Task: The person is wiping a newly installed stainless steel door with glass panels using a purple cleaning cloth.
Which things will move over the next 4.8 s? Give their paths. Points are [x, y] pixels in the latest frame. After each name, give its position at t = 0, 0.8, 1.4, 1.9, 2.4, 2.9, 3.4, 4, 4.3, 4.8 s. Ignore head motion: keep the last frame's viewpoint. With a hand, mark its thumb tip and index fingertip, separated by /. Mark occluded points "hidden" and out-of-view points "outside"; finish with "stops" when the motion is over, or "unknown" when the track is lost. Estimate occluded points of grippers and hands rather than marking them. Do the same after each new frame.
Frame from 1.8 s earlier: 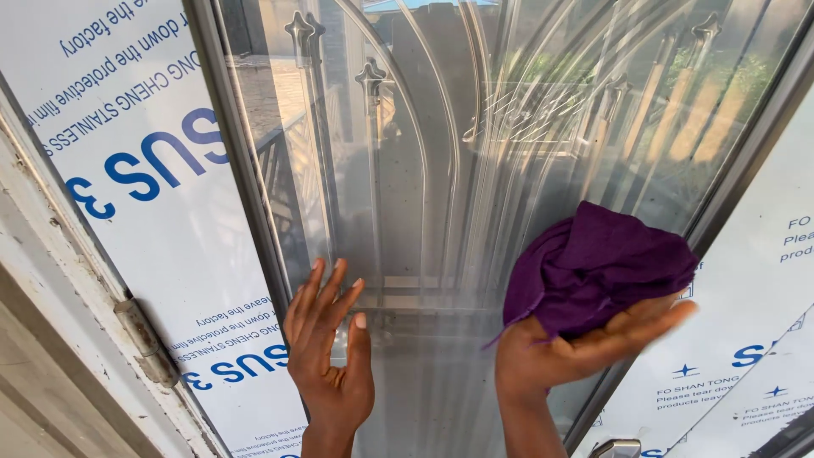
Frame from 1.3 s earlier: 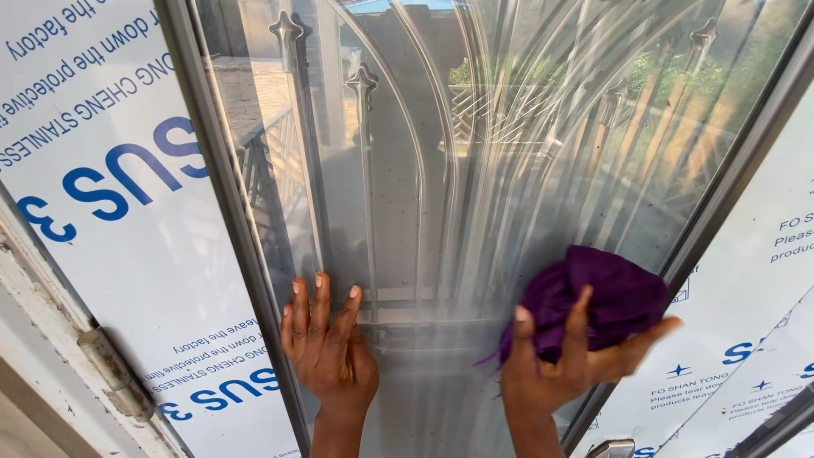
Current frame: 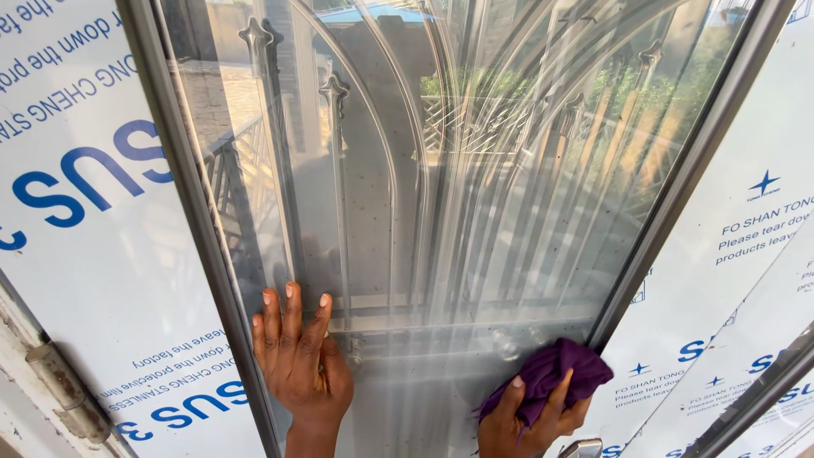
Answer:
purple cleaning cloth: [549, 379] [496, 391] [295, 285] [541, 309] [336, 355] [511, 366] [447, 294] [512, 424] [360, 387] [586, 283]
left hand: [315, 331]/[326, 299] [314, 336]/[323, 302] [308, 362]/[286, 330] [307, 360]/[310, 323] [268, 363]/[284, 332] [296, 354]/[303, 322] [291, 358]/[301, 324] [291, 365]/[300, 323] [288, 363]/[304, 324] [416, 400]/[438, 367]
right hand: [523, 377]/[570, 368] [472, 388]/[521, 367] [284, 307]/[267, 255] [510, 301]/[561, 291] [303, 381]/[302, 359] [467, 366]/[525, 348] [430, 324]/[446, 283] [476, 423]/[522, 415] [335, 410]/[336, 376] [541, 307]/[585, 276]

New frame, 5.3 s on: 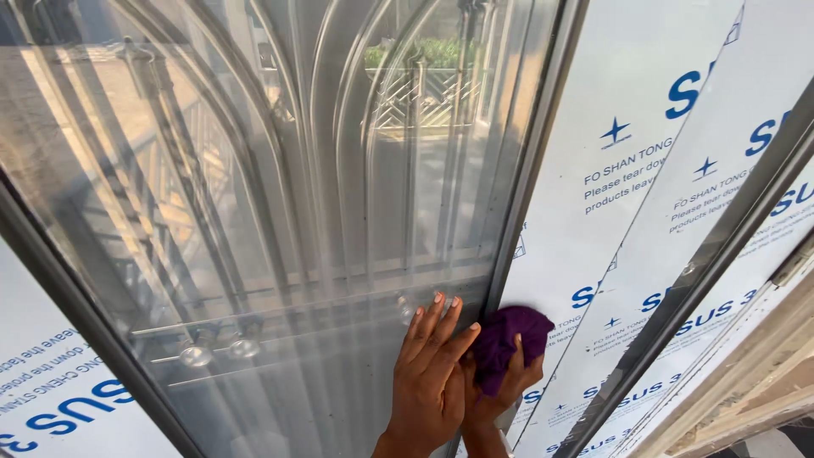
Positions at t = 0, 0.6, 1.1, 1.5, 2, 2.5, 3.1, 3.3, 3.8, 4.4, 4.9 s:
purple cleaning cloth: [511, 341] [562, 233] [534, 303] [527, 245] [534, 309] [573, 313] [534, 383] [533, 350] [518, 302] [547, 205] [519, 311]
left hand: [448, 361]/[470, 328] [474, 356]/[492, 315] [487, 352]/[501, 307] [476, 340]/[488, 299] [489, 348]/[486, 305] [513, 362]/[497, 323] [605, 415]/[548, 357] [538, 378]/[513, 341] [552, 321]/[547, 302] [597, 216]/[578, 179] [541, 312]/[544, 298]
right hand: [478, 352]/[517, 338] [535, 268]/[566, 219] [511, 321]/[531, 289] [514, 278]/[529, 232] [514, 328]/[538, 296] [548, 340]/[573, 301] [574, 398]/[526, 360] [598, 388]/[541, 331] [639, 322]/[631, 290] [622, 323]/[606, 303] [613, 330]/[598, 313]

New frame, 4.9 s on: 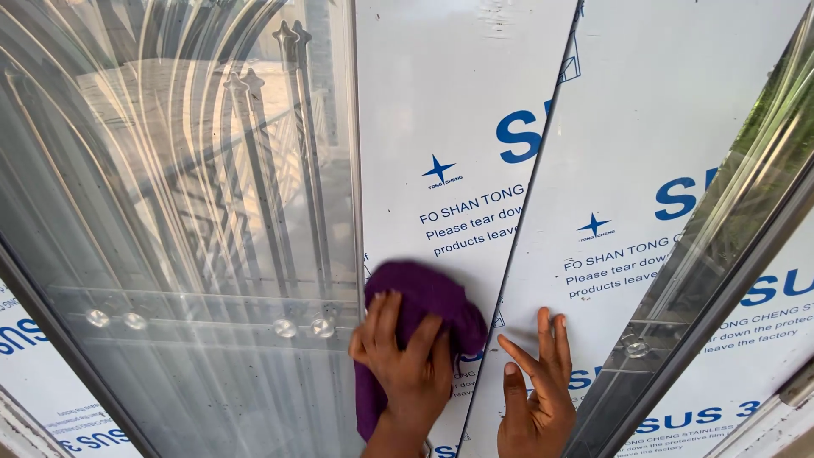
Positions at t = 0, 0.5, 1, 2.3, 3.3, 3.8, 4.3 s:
purple cleaning cloth: [415, 324] [441, 338] [430, 281] [413, 358] [452, 376] [491, 181] [472, 390]
left hand: [441, 330]/[438, 315] [471, 350]/[478, 337] [460, 293]/[460, 272] [440, 372]/[448, 362] [476, 381]/[490, 375] [515, 205]/[523, 173] [497, 398]/[515, 394]
right hand: [511, 362]/[500, 341] [535, 364]/[522, 345] [517, 364]/[496, 348] [518, 369]/[499, 352] [589, 372]/[571, 356] [586, 368]/[568, 354] [612, 365]/[597, 348]

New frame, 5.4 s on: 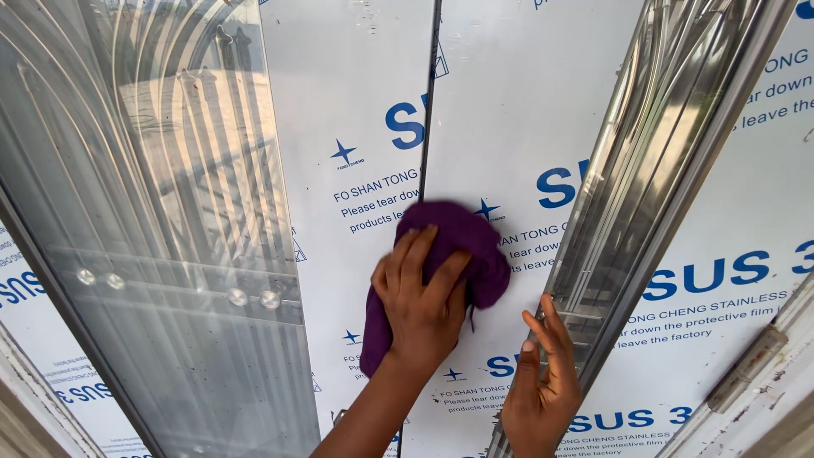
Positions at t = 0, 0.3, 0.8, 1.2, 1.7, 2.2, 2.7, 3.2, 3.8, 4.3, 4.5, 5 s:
purple cleaning cloth: [436, 267] [462, 281] [418, 288] [447, 303] [443, 308] [479, 327] [465, 328] [476, 327] [504, 194] [456, 362] [513, 350] [543, 237]
left hand: [458, 277]/[466, 255] [490, 290]/[506, 268] [435, 301]/[447, 283] [470, 316]/[491, 296] [460, 322]/[470, 304] [505, 338]/[513, 320] [486, 341]/[499, 324] [502, 337]/[516, 323] [530, 215]/[537, 179] [474, 377]/[468, 354] [486, 344]/[503, 324] [415, 256]/[415, 235]
right hand: [532, 342]/[527, 317] [538, 353]/[536, 321] [526, 351]/[518, 327] [526, 351]/[531, 317] [545, 364]/[539, 333] [549, 377]/[538, 352] [552, 376]/[535, 355] [563, 373]/[558, 341] [538, 367]/[536, 337] [514, 363]/[530, 325] [484, 388]/[530, 345] [492, 246]/[539, 209]

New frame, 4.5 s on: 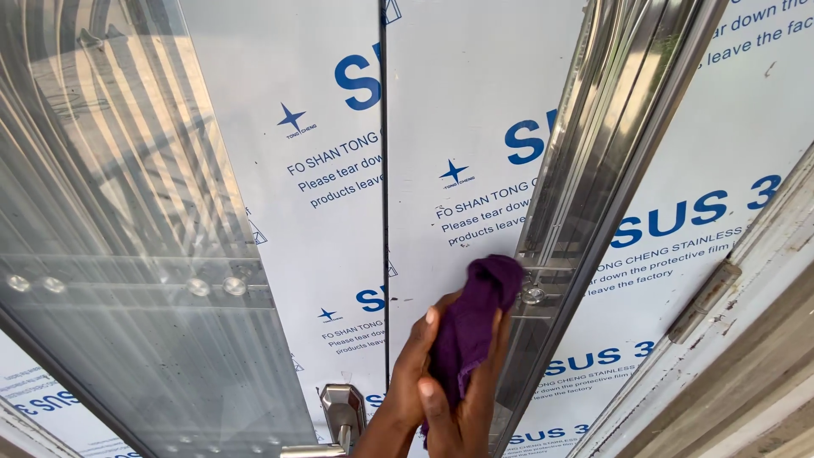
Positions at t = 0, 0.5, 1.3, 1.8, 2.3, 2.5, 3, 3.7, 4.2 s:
purple cleaning cloth: [473, 321] [493, 202] [471, 203] [465, 345] [534, 270] [512, 367] [577, 206] [660, 222] [617, 337]
left hand: [445, 318]/[462, 294] [362, 236]/[359, 213] [385, 293]/[374, 278] [380, 290]/[378, 273] [461, 278]/[484, 269] [469, 277]/[492, 262] [466, 277]/[487, 252] [503, 273]/[526, 250] [571, 303]/[592, 298]
right hand: [446, 363]/[490, 313] [443, 216]/[486, 172] [423, 224]/[448, 180] [442, 348]/[464, 326] [484, 292]/[529, 256] [482, 374]/[512, 350] [533, 248]/[562, 190] [632, 221]/[690, 194] [565, 348]/[616, 331]

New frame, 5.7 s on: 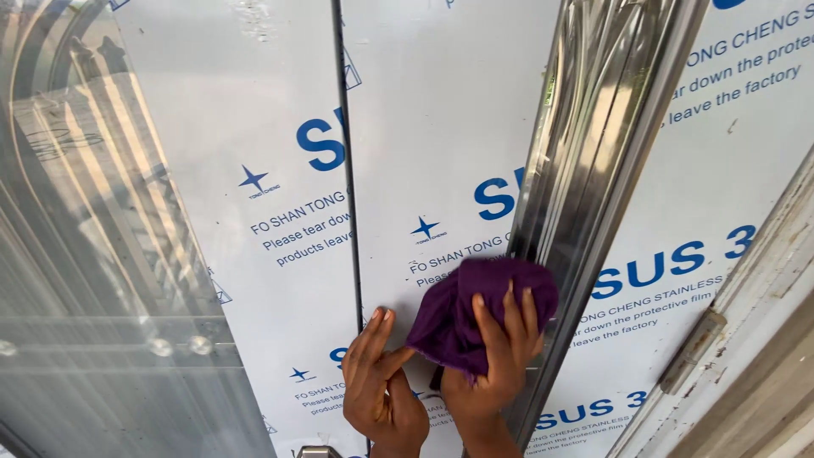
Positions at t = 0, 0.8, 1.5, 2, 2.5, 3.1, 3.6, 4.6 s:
purple cleaning cloth: [481, 312] [348, 314] [364, 278] [355, 406] [394, 312] [365, 422] [308, 409] [255, 454]
left hand: [389, 359]/[415, 344] [274, 341]/[268, 308] [246, 370]/[266, 345] [249, 376]/[248, 344] [253, 381]/[250, 350] [249, 407]/[258, 378] [251, 416]/[257, 407] [163, 421]/[197, 419]
right hand: [460, 338]/[482, 300] [311, 332]/[311, 286] [337, 298]/[344, 236] [345, 431]/[334, 395] [380, 340]/[395, 286] [344, 440]/[326, 417] [296, 425]/[270, 404] [324, 430]/[315, 426]

